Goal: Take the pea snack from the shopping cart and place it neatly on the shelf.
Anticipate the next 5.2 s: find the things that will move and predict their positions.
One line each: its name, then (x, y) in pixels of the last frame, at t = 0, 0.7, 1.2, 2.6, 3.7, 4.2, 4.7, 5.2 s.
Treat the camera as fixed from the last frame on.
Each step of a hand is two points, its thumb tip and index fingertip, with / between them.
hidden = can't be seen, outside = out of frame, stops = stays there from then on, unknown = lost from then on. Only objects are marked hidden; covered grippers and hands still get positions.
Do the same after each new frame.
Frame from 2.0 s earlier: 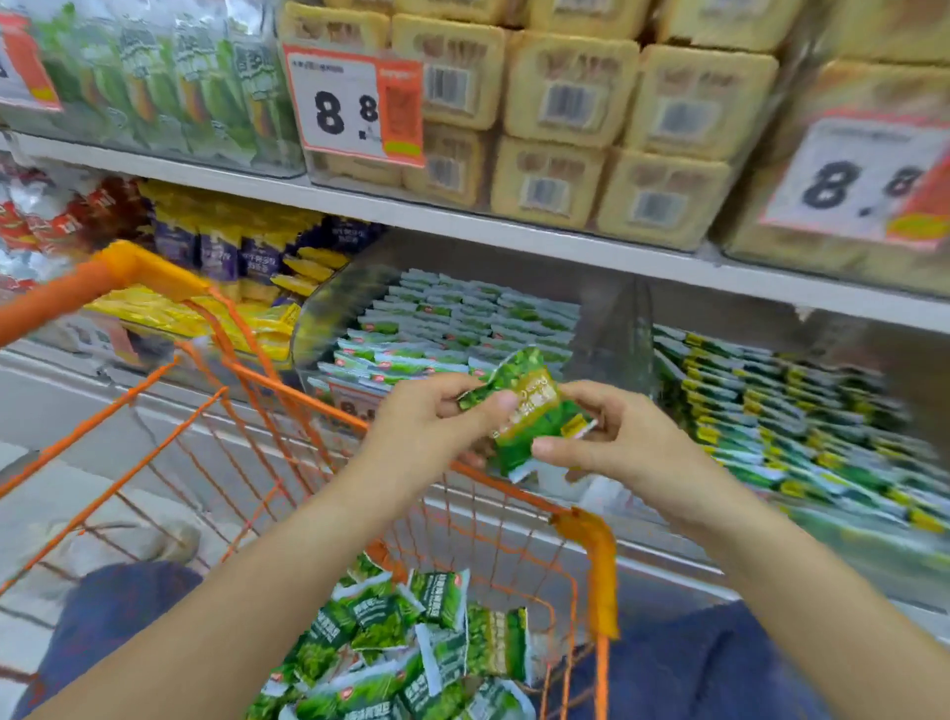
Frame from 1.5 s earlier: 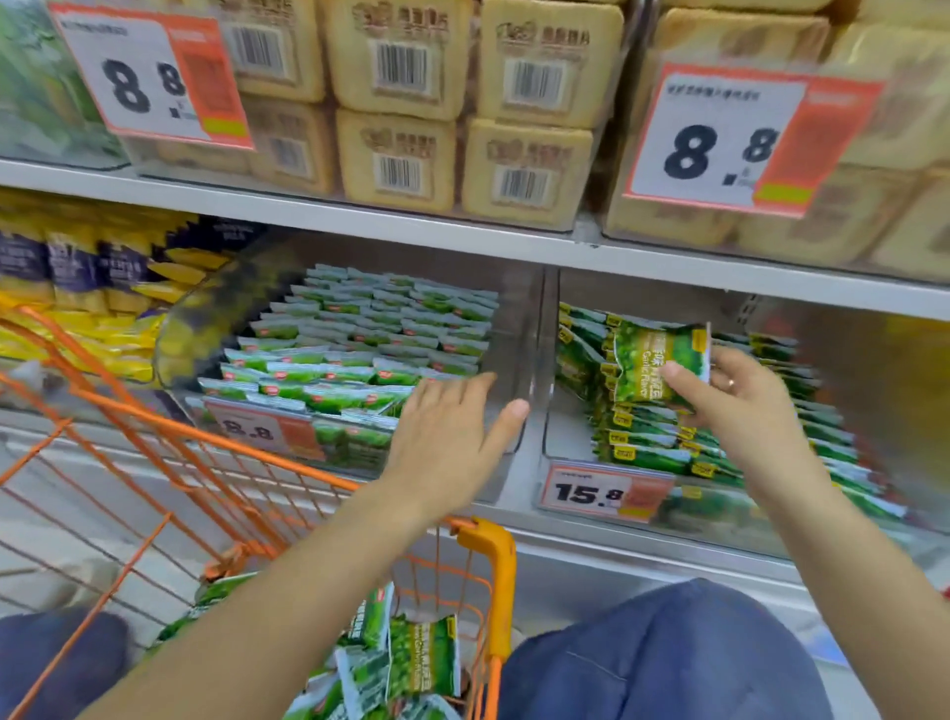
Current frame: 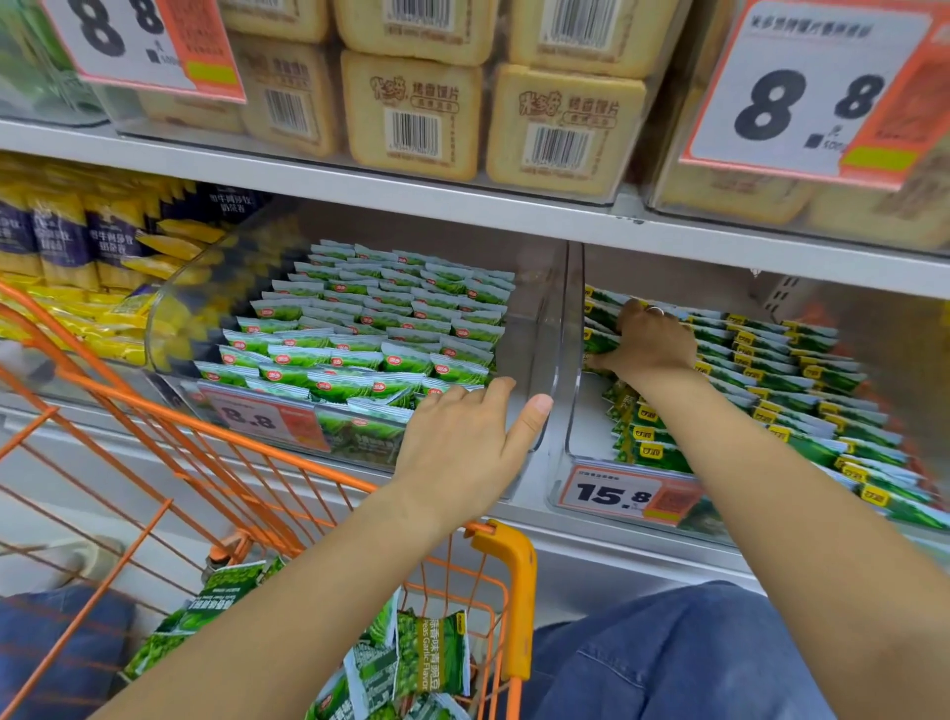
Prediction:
green pea packet with yellow label: outside outside outside outside outside (141, 492) (145, 534) (632, 422)
left hand: (540, 404)/(517, 372) (539, 406)/(518, 375) (548, 404)/(520, 384) (447, 392)/(468, 402) (111, 601)/(105, 597) (50, 502)/(85, 516) (117, 517)/(108, 538) (491, 360)/(483, 354)
right hand: (584, 357)/(626, 318) (617, 378)/(618, 321) (601, 363)/(598, 327) (613, 321)/(619, 320) outside (166, 552)/(189, 538) (98, 553)/(163, 428) (620, 383)/(631, 382)

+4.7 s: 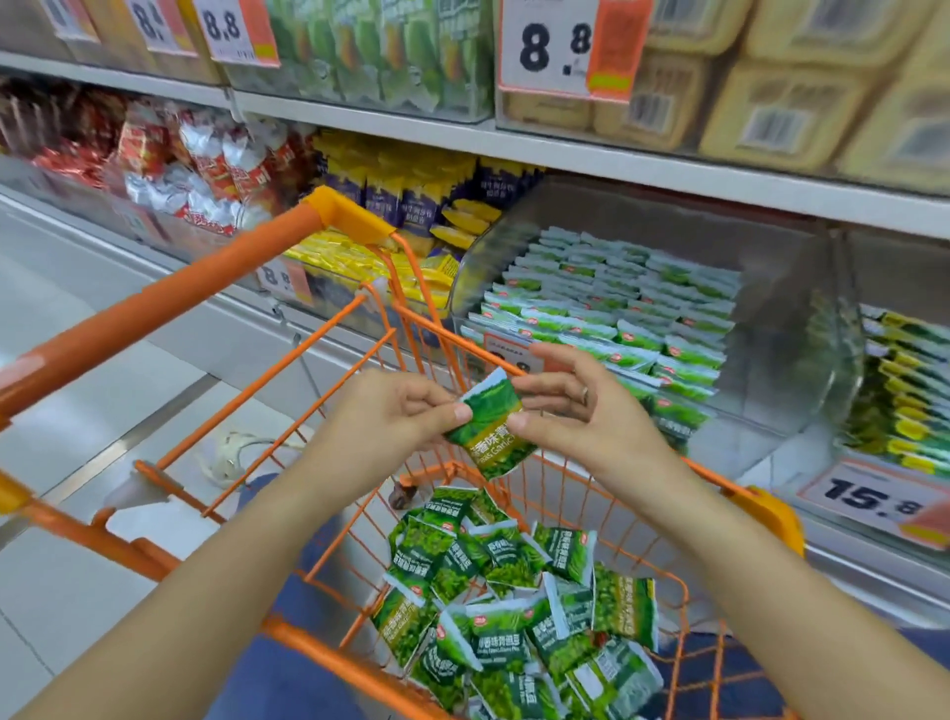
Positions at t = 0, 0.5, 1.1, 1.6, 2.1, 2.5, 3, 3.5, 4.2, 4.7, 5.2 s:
green pea packet with yellow label: (490, 425) outside (872, 366) (867, 355) hidden hidden hidden hidden hidden hidden hidden
green pea packet with yellow label: (625, 606) (625, 606) (625, 606) (625, 606) (625, 606) (625, 606) (635, 623) (546, 562) (518, 401) (865, 387) (860, 372)
left hand: (469, 409)/(462, 422) (798, 337)/(753, 338) (755, 381)/(711, 358) (752, 376)/(708, 361) (570, 457)/(576, 456) (476, 487)/(472, 485) (462, 503)/(440, 511) (478, 454)/(461, 456) (533, 420)/(533, 413) (871, 402)/(857, 375) (778, 377)/(726, 376)
right hand: (502, 422)/(519, 349) outside (854, 342)/(837, 339) (829, 364)/(845, 331) (806, 426)/(780, 467) (593, 558)/(603, 571) (610, 590)/(584, 575) (542, 548)/(554, 533) (525, 449)/(555, 434) (880, 388)/(881, 373) (869, 353)/(882, 337)

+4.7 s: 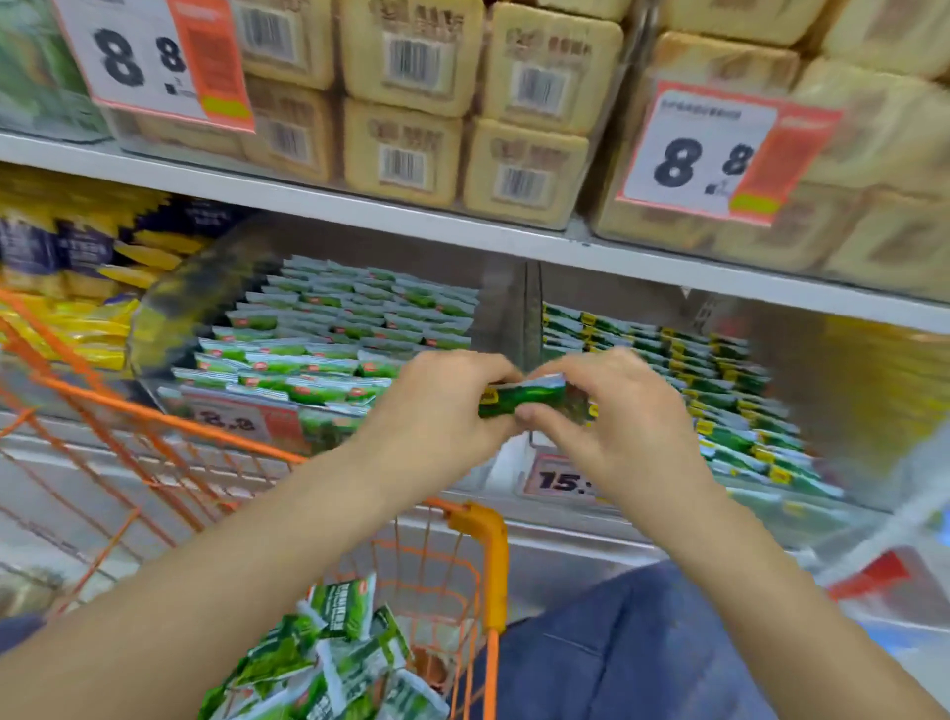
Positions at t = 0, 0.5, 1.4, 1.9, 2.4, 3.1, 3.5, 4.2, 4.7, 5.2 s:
green pea packet with yellow label: (524, 395) (562, 368) (553, 368) (560, 386) stops
green pea packet with red logo: hidden hidden hidden hidden (220, 648) (218, 681) (142, 633) (361, 412) (460, 313) (489, 282)
left hand: (527, 408)/(521, 384) (476, 393)/(456, 393) (467, 393)/(449, 404) (349, 450)/(365, 444) (112, 560)/(121, 552) (123, 575)/(103, 599) (146, 545)/(124, 582) (374, 420)/(365, 410) (472, 311)/(461, 307) (479, 286)/(472, 266)
right hand: (520, 399)/(530, 382) (561, 353)/(572, 336) (537, 379)/(555, 344) (557, 381)/(556, 379) (228, 643)/(239, 615) (208, 708)/(215, 656) (118, 628)/(116, 607) (376, 403)/(383, 389) (509, 309)/(531, 292) (517, 295)/(519, 281)

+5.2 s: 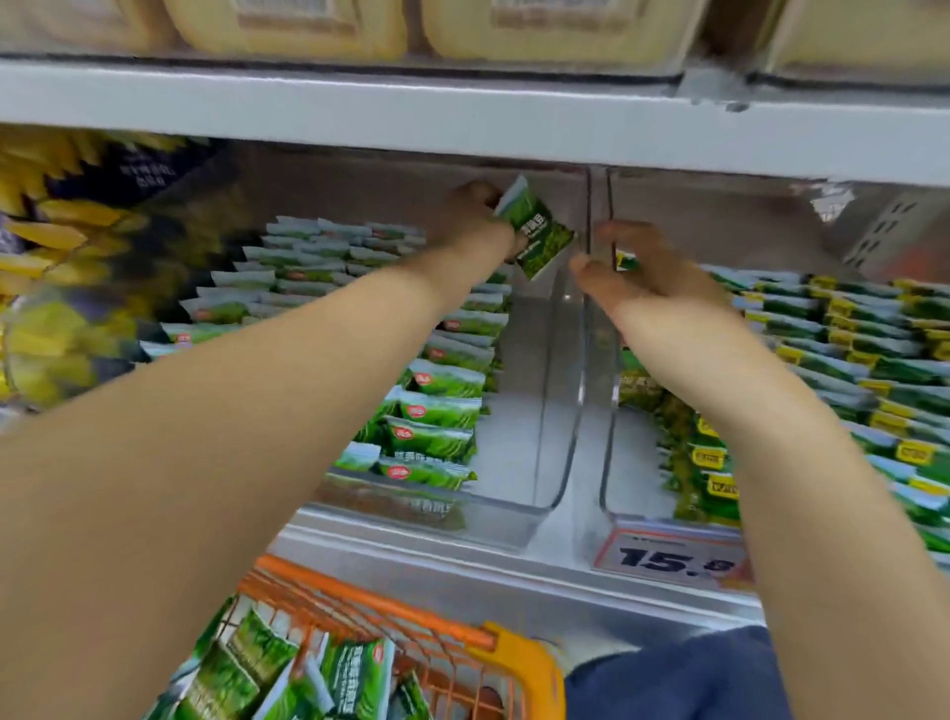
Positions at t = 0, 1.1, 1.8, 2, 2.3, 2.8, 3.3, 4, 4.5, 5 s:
green pea packet with red logo: (533, 229) (545, 279) (545, 264) stops
green pea packet with red logo: outside outside outside outside outside outside outside (6, 604) (427, 280) (533, 260)
left hand: (519, 235)/(508, 207) (532, 257)/(526, 242) (298, 421)/(323, 420) (96, 672)/(138, 599) outside outside outside outside (425, 278)/(376, 227) (530, 252)/(516, 226)
right hand: (572, 246)/(576, 222) (574, 243)/(574, 223) (421, 405)/(437, 357) (135, 604)/(202, 541) outside outside outside outside (642, 253)/(630, 274) (604, 259)/(588, 280)

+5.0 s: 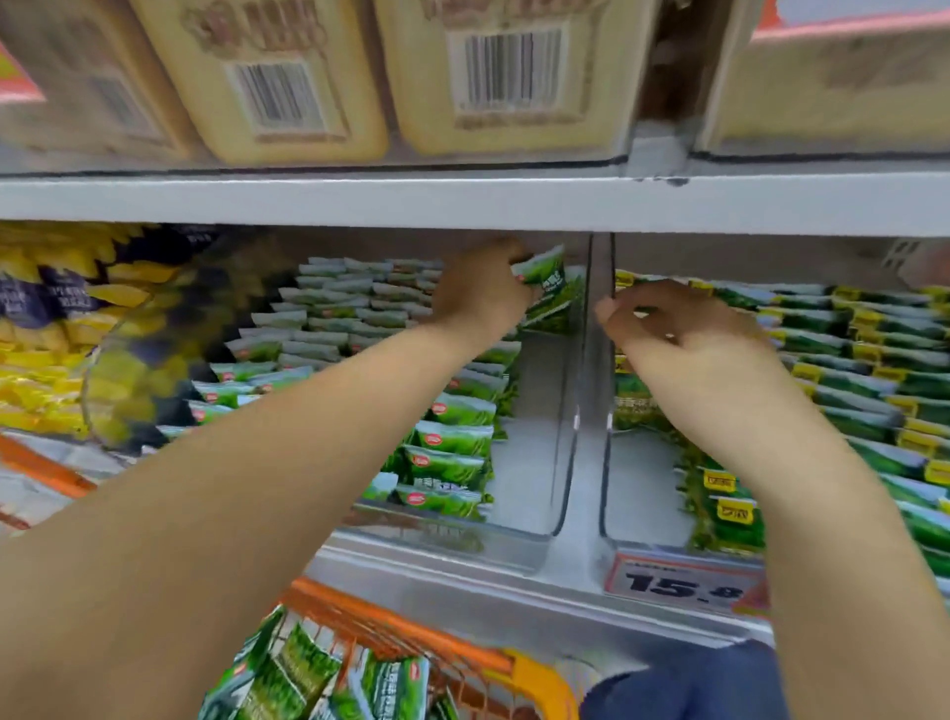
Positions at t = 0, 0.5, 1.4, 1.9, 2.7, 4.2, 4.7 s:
green pea packet with red logo: (545, 286) (561, 321) (553, 308) (545, 306) (545, 306) (545, 306) hidden
green pea packet with red logo: outside outside outside outside outside (341, 441) (534, 283)
left hand: (541, 280)/(526, 255) (525, 298)/(549, 272) (531, 262)/(503, 243) (218, 614)/(257, 578) outside/(136, 701) (359, 461)/(340, 435) (533, 275)/(506, 271)
right hand: (600, 293)/(590, 310) (591, 291)/(595, 295) (581, 302)/(594, 307) (397, 532)/(413, 476) outside/(330, 712) (476, 387)/(460, 380) (551, 292)/(575, 273)

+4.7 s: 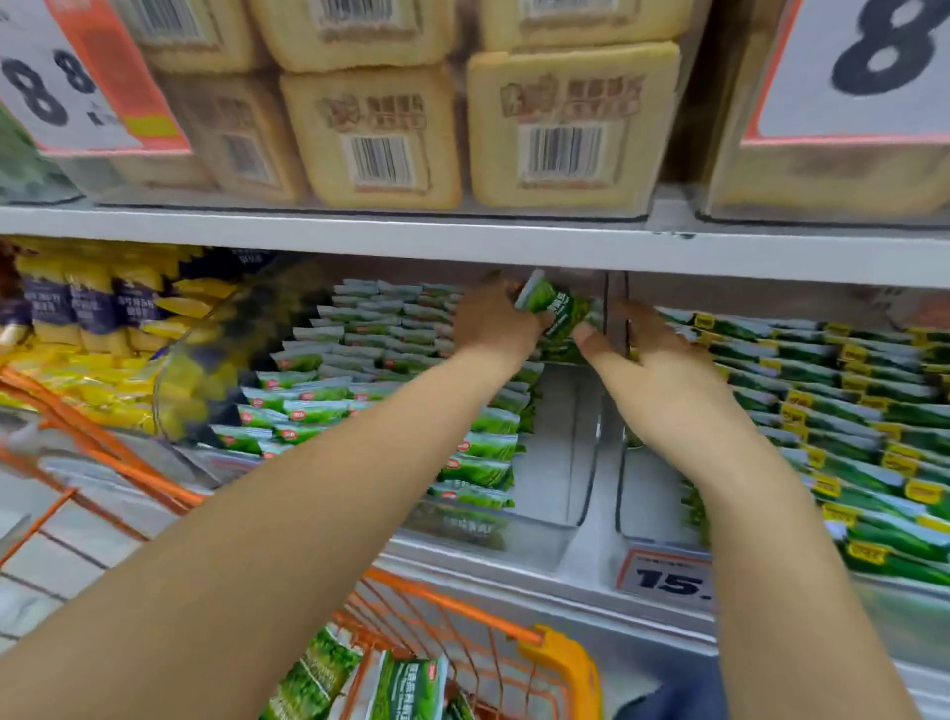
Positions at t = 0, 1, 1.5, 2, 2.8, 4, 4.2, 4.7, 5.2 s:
green pea packet with red logo: (554, 310) (578, 342) (575, 341) (572, 339) (570, 344) (537, 352) stops
green pea packet with red logo: outside outside outside outside outside outside outside outside (169, 712)
left hand: (553, 303)/(528, 299) (552, 335)/(561, 274) unknown
right hand: (574, 318)/(593, 303) (577, 312)/(600, 282) (576, 310)/(600, 287) (576, 309)/(598, 284) (579, 313)/(603, 283) outside/(222, 638) outside outside (54, 634)/(119, 632)

